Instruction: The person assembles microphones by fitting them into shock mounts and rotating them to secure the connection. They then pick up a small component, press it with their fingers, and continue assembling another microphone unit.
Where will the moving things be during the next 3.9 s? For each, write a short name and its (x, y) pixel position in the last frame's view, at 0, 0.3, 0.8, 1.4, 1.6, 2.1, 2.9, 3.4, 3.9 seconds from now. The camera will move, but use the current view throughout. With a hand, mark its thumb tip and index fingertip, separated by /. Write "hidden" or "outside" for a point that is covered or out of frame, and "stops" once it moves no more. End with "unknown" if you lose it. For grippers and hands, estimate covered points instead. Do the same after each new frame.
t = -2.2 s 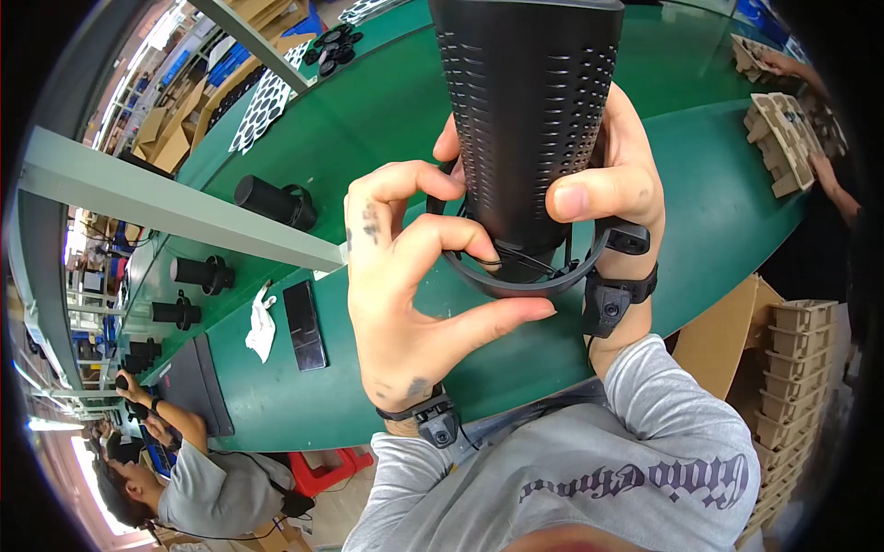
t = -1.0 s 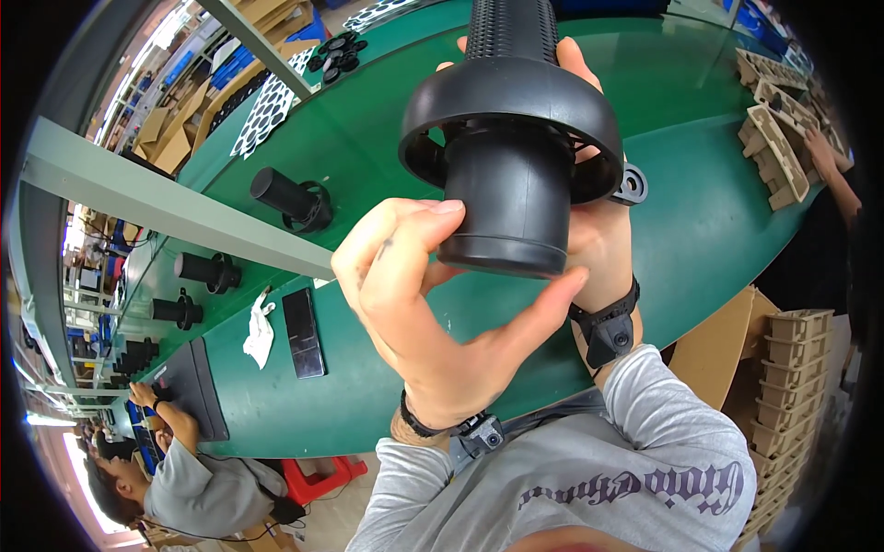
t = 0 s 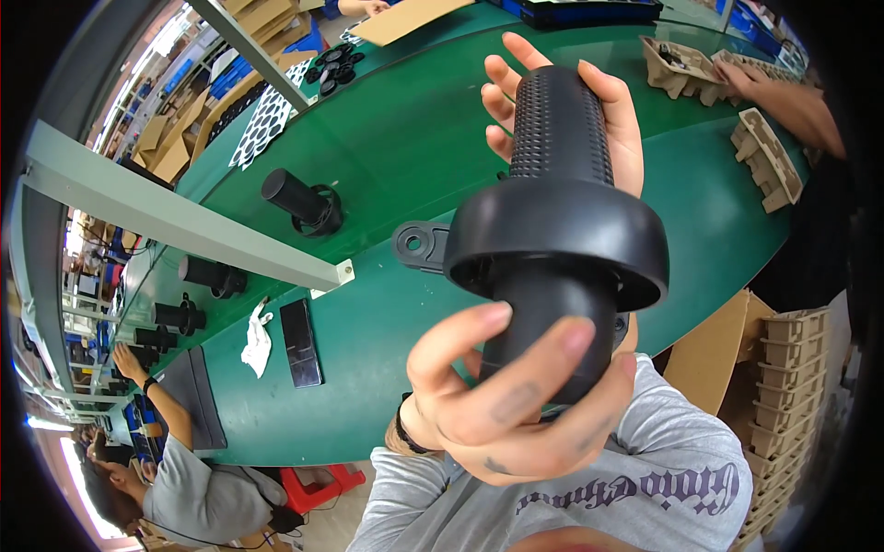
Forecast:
black microphone with shock mount: (557, 232) (552, 246) (550, 248) (629, 160) (608, 168) (572, 191) (572, 191) (572, 191) hidden
black microphone with shock mount: (303, 203) (303, 203) (303, 203) (303, 203) (303, 203) (303, 203) (303, 203) (247, 268) (253, 286)
black microphone with shock mount: (213, 275) (213, 275) (213, 275) (213, 275) (213, 275) (213, 275) (213, 275) (220, 281) (234, 315)
left hand: (585, 382)/(602, 386) (583, 404)/(607, 393) (587, 403)/(602, 398) (484, 439)/(471, 451) (482, 459)/(466, 461) outside (230, 527)/outside outside outside
right hand: (591, 63)/(517, 41) (581, 78)/(501, 60) (574, 83)/(497, 77) (628, 109)/(635, 84) (601, 124)/(605, 94) (398, 142)/(384, 123) (235, 236)/(177, 244) (257, 221)/(244, 214) (283, 231)/(246, 256)

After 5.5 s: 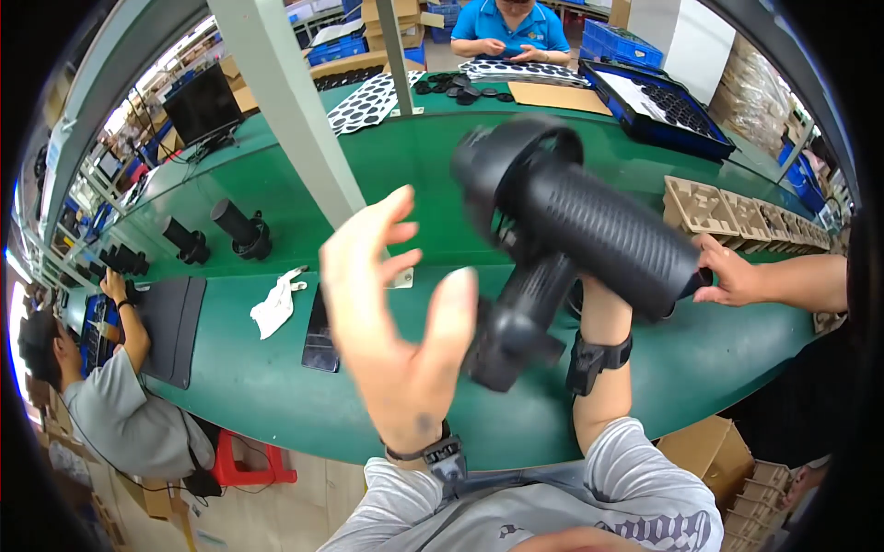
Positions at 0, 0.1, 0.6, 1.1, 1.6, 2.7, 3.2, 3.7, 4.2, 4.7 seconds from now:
black microphone with shock mount: (525, 315) (512, 345) (557, 349) (575, 360) (611, 385) hidden hidden (601, 318) (567, 265) (579, 292)
black microphone with shock mount: (573, 214) (552, 259) (476, 221) (582, 239) (611, 272) (623, 286) (628, 271) (615, 250) (292, 140) (212, 304)
left hand: (451, 282)/(392, 222) (484, 260)/(436, 215) (432, 239)/(373, 236) (599, 340)/(451, 200) (604, 367)/(593, 321) (627, 398)/(645, 417) (618, 407)/(625, 398) (555, 314)/(539, 230) (335, 237)/(306, 197) (226, 345)/(201, 340)
right hand: (569, 218)/(571, 183) (545, 231)/(547, 188) (563, 298)/(590, 144) (670, 239)/(625, 160) (689, 232)/(614, 141) (700, 234)/(608, 146) (714, 238)/(632, 143) (696, 272)/(691, 155) (700, 193)/(676, 172) (684, 187)/(666, 179)

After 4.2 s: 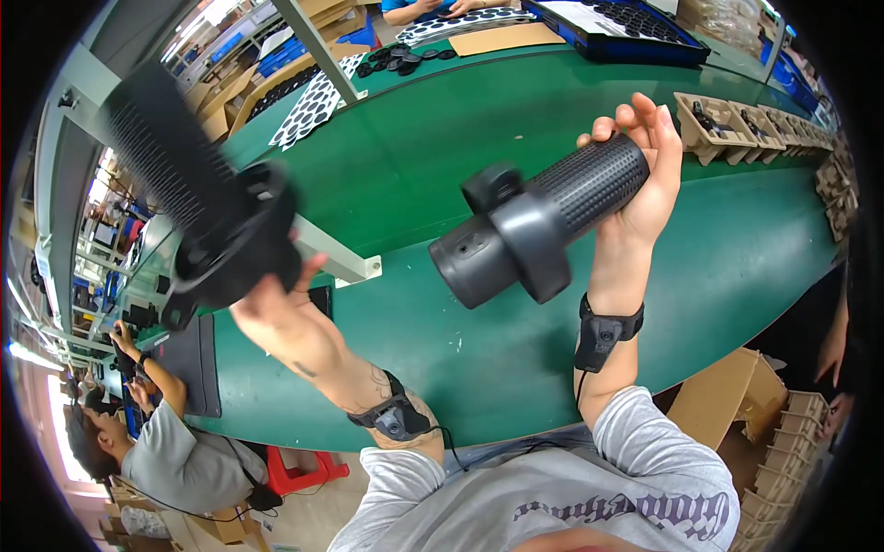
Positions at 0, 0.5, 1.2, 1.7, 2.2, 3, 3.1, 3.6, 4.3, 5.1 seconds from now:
black microphone with shock mount: (539, 221) (599, 226) (625, 224) (568, 244) (563, 256) (583, 289) (576, 289) (589, 295) (492, 188) (614, 193)
black microphone with shock mount: (204, 200) (217, 333) (280, 350) stops
left hand: (259, 271)/(240, 237) (239, 365)/(218, 366) (336, 383)/(298, 327) (528, 353)/(551, 330) (551, 371)/(596, 379) (585, 408)/(619, 409) (582, 409)/(630, 406) (618, 405)/(634, 407) (478, 249)/(477, 203) (319, 318)/(293, 289)
right hand: (665, 114)/(630, 93) (647, 109)/(623, 104) (660, 116)/(642, 106) (627, 122)/(598, 100) (603, 113)/(576, 95) (609, 153)/(613, 145) (605, 159)/(608, 151) (604, 166)/(585, 121) (639, 114)/(622, 68) (619, 149)/(635, 119)

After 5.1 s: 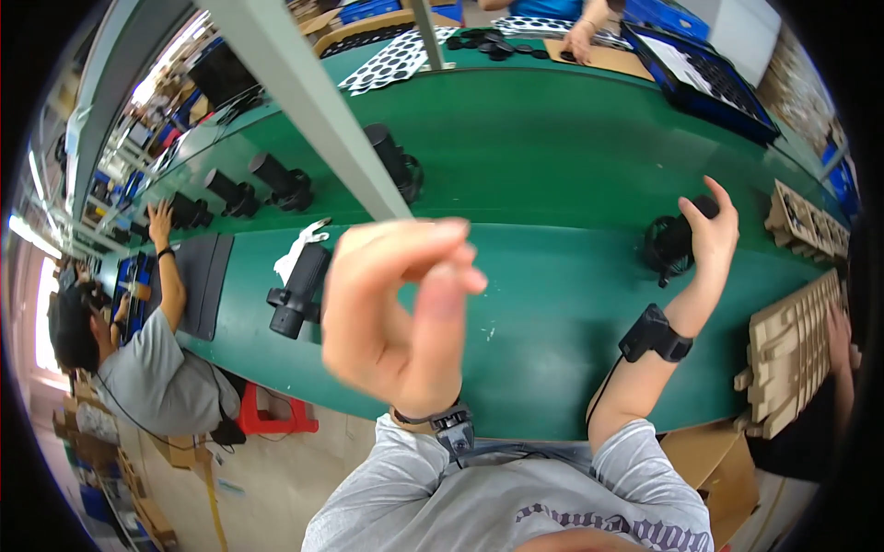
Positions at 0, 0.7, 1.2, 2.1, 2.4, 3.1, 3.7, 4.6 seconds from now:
black microphone with shock mount: (680, 237) (703, 233) stops
black microphone with shock mount: (394, 163) (394, 163) (336, 152) (398, 167) (415, 160) (425, 167) (442, 171) (472, 177)
black microphone with shock mount: (282, 182) (282, 182) (282, 182) (355, 155) (380, 143) (393, 139) (402, 141) (447, 147)
left hand: (440, 259)/(435, 220) (244, 435)/(272, 472) (284, 379)/(292, 408) (307, 411)/(316, 437) (299, 402)/(306, 421) (301, 392)/(309, 401) (299, 401)/(306, 400) (307, 431)/(319, 426)
right hand: (688, 200)/(709, 179) (389, 149)/(370, 122) (318, 146)/(276, 142) (378, 138)/(362, 119) (400, 120)/(394, 102) (442, 118)/(446, 119) (444, 132)/(454, 123) (464, 160)/(484, 158)

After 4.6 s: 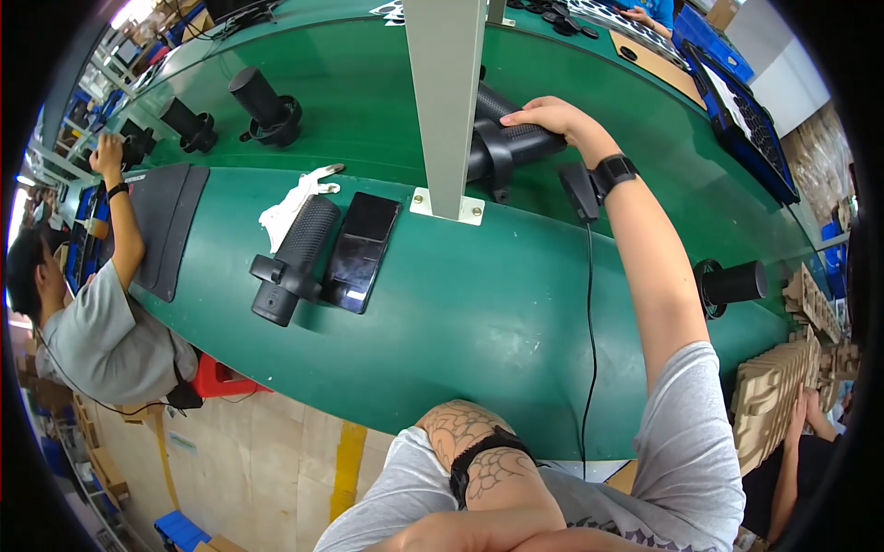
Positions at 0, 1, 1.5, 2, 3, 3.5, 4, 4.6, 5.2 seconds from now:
black microphone with shock mount: (508, 146) (703, 395) (709, 415) (714, 440) (707, 336) (726, 334) (720, 342) (725, 350) (714, 364)
black microphone with shock mount: (492, 105) (759, 318) (760, 336) (756, 353) (750, 194) (785, 173) (795, 183) (803, 191) (782, 187)
left hand: outside (707, 386)/(763, 328) (698, 407)/(767, 400) (713, 431)/(735, 463) (757, 394)/(775, 283) (702, 409)/(756, 331) (685, 414)/(757, 406) (709, 440)/(731, 458) (704, 462)/(711, 471)
right hand: (506, 125)/(522, 127) (793, 284)/(769, 197) (803, 277)/(769, 197) (810, 300)/(772, 209) (804, 249)/(782, 199) (817, 272)/(804, 213) (816, 281)/(802, 220) (816, 279)/(798, 241) (803, 255)/(791, 214)

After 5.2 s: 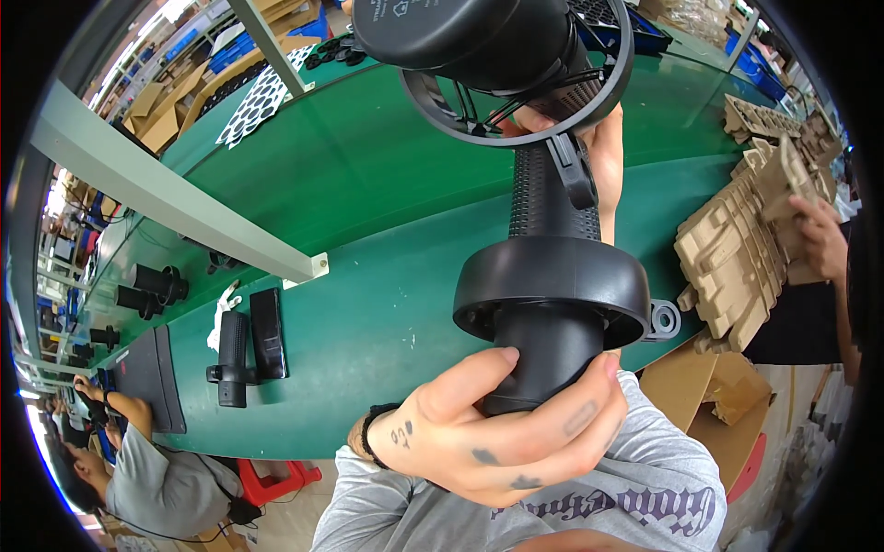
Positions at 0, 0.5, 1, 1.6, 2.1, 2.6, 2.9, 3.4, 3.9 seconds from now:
black microphone with shock mount: (552, 276) (626, 255) (670, 318) (654, 286) (684, 279) stops
black microphone with shock mount: (511, 48) (664, 144) (662, 243) (651, 202) stops
left hand: (567, 394)/(588, 402) (479, 397)/(493, 367) (455, 421)/(479, 393) (427, 399)/(467, 391) (413, 388)/(470, 387) (496, 258)/(509, 247) (439, 219)/(447, 255) (472, 226)/(470, 244) (488, 231)/(483, 243)
right hand: (614, 82)/(542, 61) (775, 204)/(770, 139) (677, 229)/(700, 199) (663, 215)/(693, 182) (667, 239)/(681, 224) (642, 246)/(647, 233) (743, 373)/(627, 253) (626, 499)/(557, 489) (380, 229)/(359, 222)

